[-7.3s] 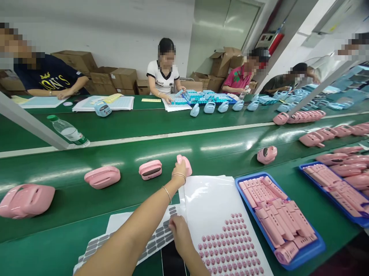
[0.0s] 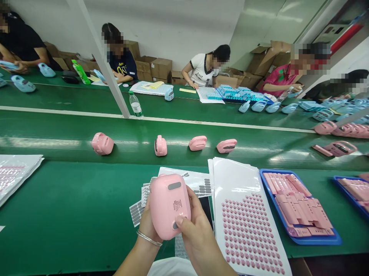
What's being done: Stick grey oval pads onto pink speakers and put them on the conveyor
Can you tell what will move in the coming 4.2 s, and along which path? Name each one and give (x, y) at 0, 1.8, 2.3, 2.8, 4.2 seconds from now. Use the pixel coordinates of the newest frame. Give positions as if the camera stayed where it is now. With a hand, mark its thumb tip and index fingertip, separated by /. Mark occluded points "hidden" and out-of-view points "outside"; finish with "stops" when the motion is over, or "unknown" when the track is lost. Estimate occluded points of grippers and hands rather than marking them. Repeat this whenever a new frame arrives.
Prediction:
pink speaker: hidden (169, 161) (157, 132) (166, 127) (166, 127)
pink speaker: (160, 146) (160, 146) (160, 146) (160, 146) (180, 153)
sheet of grey oval pads: (187, 185) (187, 185) (176, 185) (179, 185) (177, 193)
right hand: (178, 215)/(181, 185) (178, 195)/(175, 181) (197, 187)/(196, 182) (185, 187)/(184, 187) (187, 190)/(190, 185)

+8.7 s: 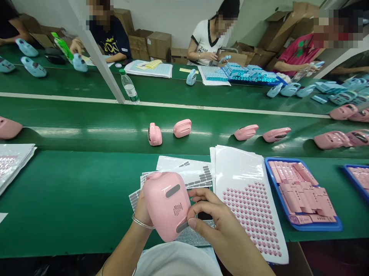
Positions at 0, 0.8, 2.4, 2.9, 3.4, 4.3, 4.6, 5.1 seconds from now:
pink speaker: (167, 205) (168, 205) hidden (147, 126) stops
pink speaker: (155, 134) (155, 134) (155, 134) (159, 155) (162, 171) (157, 202) (155, 209) (165, 222)
sheet of grey oval pads: (182, 176) (182, 176) (182, 176) (182, 176) (181, 176) (173, 179) (175, 178) (180, 178)
left hand: (157, 175)/(162, 187) (159, 174)/(163, 179) unknown

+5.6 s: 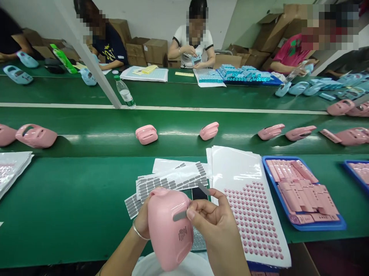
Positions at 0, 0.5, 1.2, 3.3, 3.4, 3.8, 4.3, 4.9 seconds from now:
grey oval pad: (180, 216) (181, 217) (182, 221) (182, 207) (184, 203) (190, 209) stops
grey oval pad: (204, 189) (203, 189) (203, 189) (189, 181) (193, 176) (193, 172) (193, 182) (190, 181)
left hand: (163, 190)/(179, 203) (164, 192)/(167, 197) (166, 192)/(171, 200) unknown
right hand: (188, 206)/(206, 191) (188, 207)/(206, 192) (188, 209)/(207, 192) (183, 207)/(193, 185) (185, 205)/(196, 181) (191, 207)/(196, 177) (193, 209)/(194, 185) (194, 211)/(192, 185)

